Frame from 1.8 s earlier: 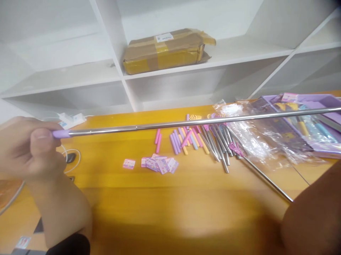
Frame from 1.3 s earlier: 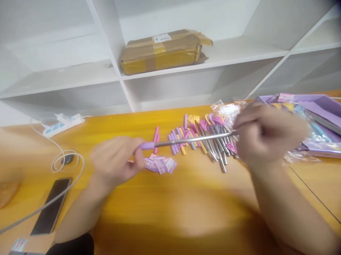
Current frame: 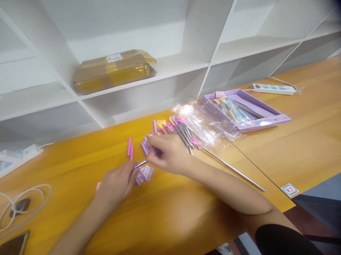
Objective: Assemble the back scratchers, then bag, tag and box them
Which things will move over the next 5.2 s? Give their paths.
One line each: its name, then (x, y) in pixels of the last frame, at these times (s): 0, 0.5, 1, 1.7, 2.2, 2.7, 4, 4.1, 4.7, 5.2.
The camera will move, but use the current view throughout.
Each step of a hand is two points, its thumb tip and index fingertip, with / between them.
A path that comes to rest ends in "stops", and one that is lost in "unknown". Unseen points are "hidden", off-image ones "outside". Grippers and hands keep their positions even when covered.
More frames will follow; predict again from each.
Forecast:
purple telescopic back scratcher: (141, 164) (147, 161) (144, 161) (133, 149) (144, 145) (146, 151) (140, 167) stops
clear plastic sleeve bag: hidden (213, 115) (240, 111) (111, 134) (122, 142) (103, 152) (78, 173) (77, 174) (98, 168) (99, 165)
left hand: (136, 169)/(134, 171) (137, 169)/(135, 174) (136, 169)/(134, 171) (138, 169)/(139, 169) (139, 169)/(140, 175) (128, 166)/(129, 165) (81, 169)/(99, 159) (82, 167)/(102, 157) (104, 160)/(116, 158) (116, 163)/(122, 158)
right hand: (152, 151)/(153, 155) (205, 100)/(214, 107) (239, 107)/(244, 108) (137, 145)/(141, 153) (145, 135)/(145, 143) (126, 166)/(135, 162) (134, 173)/(145, 182) (135, 172)/(145, 186) (136, 171)/(153, 182) (136, 171)/(148, 183)

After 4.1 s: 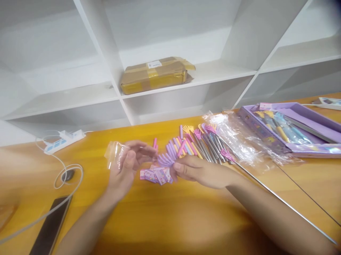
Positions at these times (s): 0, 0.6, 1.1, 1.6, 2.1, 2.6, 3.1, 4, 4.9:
purple telescopic back scratcher: (175, 164) (175, 167) (174, 166) (173, 169) (164, 157) (159, 152) (154, 161) (148, 160) (144, 155)
clear plastic sleeve bag: (128, 156) (139, 155) (140, 154) (141, 159) (127, 151) (123, 152) (130, 163) (134, 157) (141, 152)
left hand: (134, 151)/(146, 146) (145, 149)/(153, 151) (155, 155)/(158, 152) (165, 168)/(164, 156) (155, 155)/(150, 151) (152, 154)/(146, 149) (160, 162)/(160, 161) (167, 166)/(163, 163) (181, 193)/(175, 187)
right hand: (173, 167)/(176, 184) (173, 166)/(184, 182) (172, 166)/(178, 181) (169, 169)/(159, 158) (169, 164)/(168, 162) (173, 155)/(172, 161) (171, 163)/(168, 153) (180, 169)/(172, 167) (166, 176)/(165, 178)

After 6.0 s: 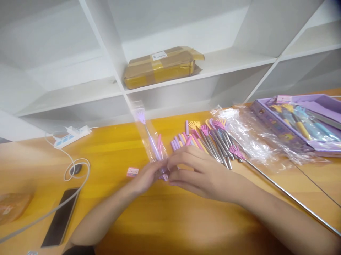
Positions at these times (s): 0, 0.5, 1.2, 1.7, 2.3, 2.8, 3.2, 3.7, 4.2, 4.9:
purple telescopic back scratcher: (151, 140) (161, 145) (167, 139) (169, 135) (178, 136) (172, 139) (175, 143) (175, 155) (167, 207) (166, 214)
clear plastic sleeve bag: (149, 136) (160, 142) (167, 132) (170, 126) (179, 127) (171, 129) (175, 134) (175, 149) (168, 203) (167, 210)
left hand: (169, 161)/(173, 171) (163, 153)/(168, 161) (171, 169)/(174, 162) (170, 161)/(175, 160) (171, 163)/(164, 167) (172, 169)/(173, 180) (171, 173)/(173, 185) (169, 186)/(175, 199) (159, 178)/(151, 157) (157, 176)/(158, 166)
right hand: (174, 178)/(169, 177) (170, 174)/(169, 174) (172, 168)/(177, 171) (172, 164)/(176, 162) (166, 167)/(186, 172) (171, 176)/(170, 186) (177, 181)/(175, 189) (185, 191)/(183, 207) (176, 250)/(179, 250) (178, 178)/(172, 164)

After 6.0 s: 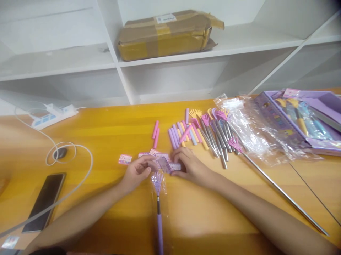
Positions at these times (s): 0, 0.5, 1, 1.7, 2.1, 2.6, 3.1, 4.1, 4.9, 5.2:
purple telescopic back scratcher: (159, 210) (162, 212) (164, 214) (164, 210) (165, 211) (165, 212) (165, 213) (161, 217) (161, 214) (160, 211)
small pink and purple paper tag: (175, 167) (175, 156) (156, 180) (158, 171) (158, 177) (157, 180) (157, 177) (163, 160) stops
left hand: (152, 168)/(156, 159) (154, 170)/(159, 160) (156, 175)/(161, 161) (157, 178)/(160, 157) (158, 179)/(160, 157) (158, 179)/(160, 157) (157, 177)/(160, 157) (157, 176)/(157, 168) (152, 174)/(159, 159) (149, 171)/(158, 157)
right hand: (171, 172)/(175, 164) (185, 156)/(184, 156) (165, 181)/(162, 181) (167, 174)/(165, 177) (166, 178)/(164, 179) (165, 180)/(165, 182) (165, 179)/(164, 180) (170, 163)/(171, 163) (170, 164)/(171, 160) (170, 161)/(171, 160)

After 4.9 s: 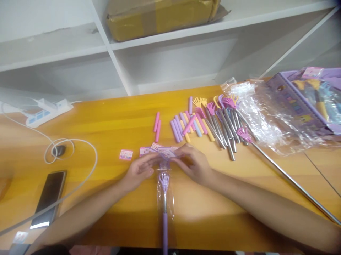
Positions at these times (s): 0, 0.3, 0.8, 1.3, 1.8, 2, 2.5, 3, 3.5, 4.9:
small pink and purple paper tag: (166, 154) (166, 153) (165, 153) (164, 154) (163, 159) (162, 159) (162, 157) (163, 159) (164, 160) (163, 165)
left hand: (154, 169)/(161, 154) (151, 167)/(160, 151) (152, 166)/(160, 150) (151, 166)/(161, 150) (152, 167)/(161, 148) (151, 166)/(159, 147) (150, 165)/(157, 145) (151, 166)/(158, 145) (152, 166)/(159, 146) (163, 170)/(167, 176)
right hand: (173, 158)/(174, 155) (173, 155)/(174, 154) (172, 156)/(171, 154) (173, 156)/(169, 153) (172, 160)/(166, 156) (171, 162)/(166, 153) (173, 160)/(168, 152) (174, 161)/(164, 153) (173, 162)/(167, 152) (170, 168)/(168, 167)

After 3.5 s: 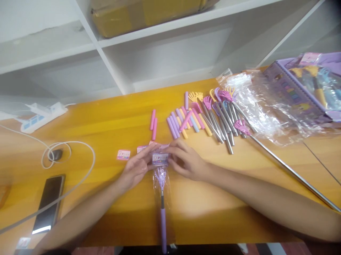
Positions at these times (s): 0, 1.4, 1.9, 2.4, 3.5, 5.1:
purple telescopic back scratcher: (163, 207) (163, 213) (162, 213) (160, 209) (163, 214) hidden
clear plastic sleeve bag: (163, 200) (164, 207) (163, 206) (161, 204) (163, 208) hidden
small pink and purple paper tag: (160, 159) (161, 163) (160, 163) (157, 160) (160, 167) hidden
left hand: (148, 166)/(155, 144) (161, 169)/(166, 174) (159, 170)/(163, 176) (153, 165)/(161, 164) (161, 172)/(164, 175) (158, 167)/(163, 176)
right hand: (170, 160)/(163, 151) (167, 167)/(165, 165) (166, 168)/(164, 164) (167, 170)/(165, 165) (173, 172)/(165, 169) unknown

